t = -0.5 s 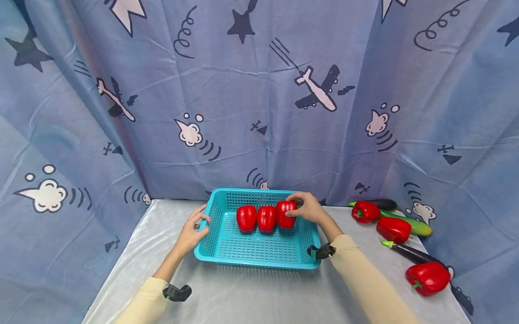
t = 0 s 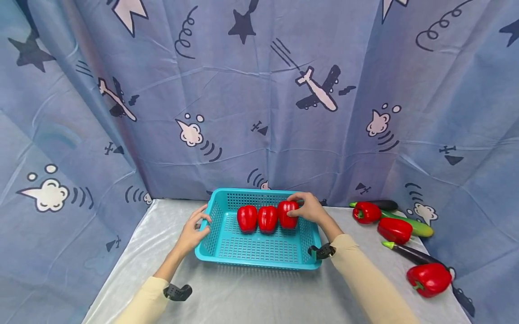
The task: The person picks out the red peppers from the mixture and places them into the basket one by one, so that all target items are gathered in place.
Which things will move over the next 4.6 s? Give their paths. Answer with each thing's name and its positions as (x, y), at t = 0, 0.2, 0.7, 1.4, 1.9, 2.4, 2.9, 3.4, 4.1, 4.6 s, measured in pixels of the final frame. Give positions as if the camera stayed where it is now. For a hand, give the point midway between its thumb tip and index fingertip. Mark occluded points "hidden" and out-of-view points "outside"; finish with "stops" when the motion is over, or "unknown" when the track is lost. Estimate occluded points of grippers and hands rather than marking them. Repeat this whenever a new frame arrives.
right hand: (296, 207) (297, 207) (294, 206) (290, 210) (289, 211) (294, 206) (305, 202) (323, 208) (362, 219) (385, 227)

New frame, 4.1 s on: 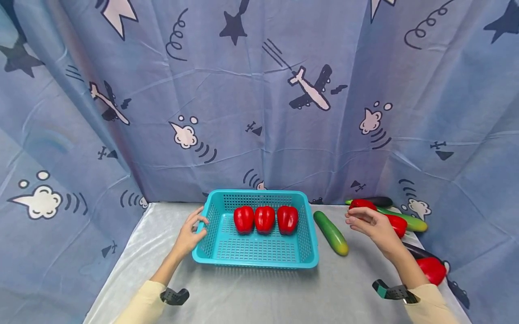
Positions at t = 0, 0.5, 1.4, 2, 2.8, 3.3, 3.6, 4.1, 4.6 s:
red bell pepper: (428, 272) (428, 272) (428, 272) (425, 274) (421, 274) (420, 275) (416, 271) (399, 254) (371, 244)
right hand: (357, 216) (379, 224) (429, 242) (430, 256) (425, 262) (422, 265) (420, 259) (405, 242) (376, 234)

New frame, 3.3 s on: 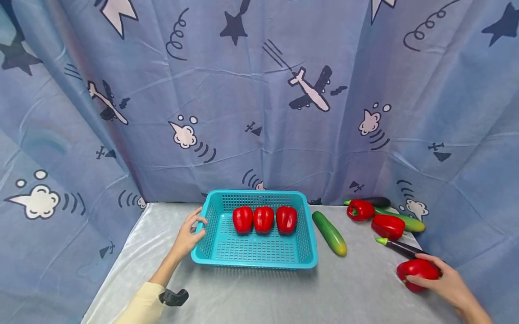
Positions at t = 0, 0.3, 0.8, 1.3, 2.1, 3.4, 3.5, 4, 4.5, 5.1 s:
red bell pepper: (418, 274) (414, 270) (397, 254) (370, 244) (349, 233) (301, 220) (297, 218) (292, 218) (291, 221) (280, 231)
right hand: (420, 265) (418, 259) (403, 242) (375, 234) (354, 227) (307, 214) (305, 212) (297, 208) (296, 207) (288, 222)

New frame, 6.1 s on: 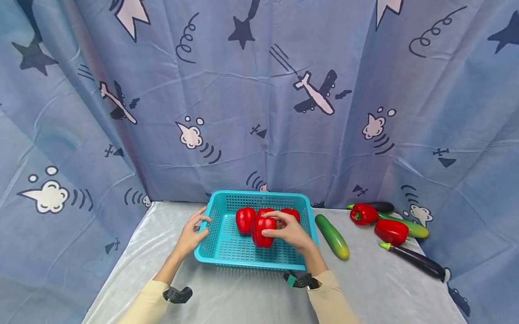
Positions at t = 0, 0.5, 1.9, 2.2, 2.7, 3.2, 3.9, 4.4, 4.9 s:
red bell pepper: (264, 232) (255, 236) (248, 245) (247, 246) stops
right hand: (271, 223) (263, 224) (255, 234) (254, 235) (254, 236) (255, 235) (267, 223) (281, 219) (299, 222)

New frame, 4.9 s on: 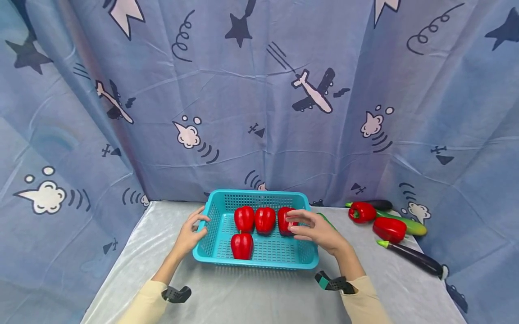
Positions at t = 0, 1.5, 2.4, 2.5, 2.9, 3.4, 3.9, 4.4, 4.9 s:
right hand: (297, 221) (373, 214) (406, 221) (407, 222) (405, 226) (404, 225) (406, 224) (411, 223) (410, 219)

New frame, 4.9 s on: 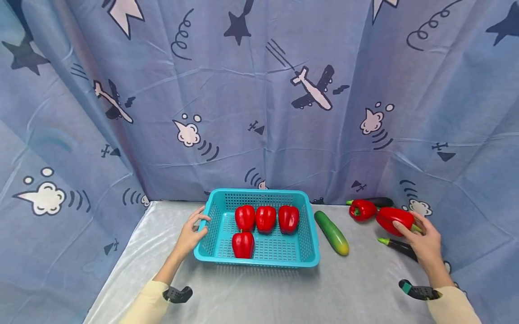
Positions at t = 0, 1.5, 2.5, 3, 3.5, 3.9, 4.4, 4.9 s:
red bell pepper: (395, 221) (344, 218) (320, 220) (310, 219) (300, 217) (291, 218) (281, 222) (275, 224)
right hand: (411, 215) (358, 212) (332, 211) (321, 211) (309, 207) (302, 210) (292, 213) (287, 215)

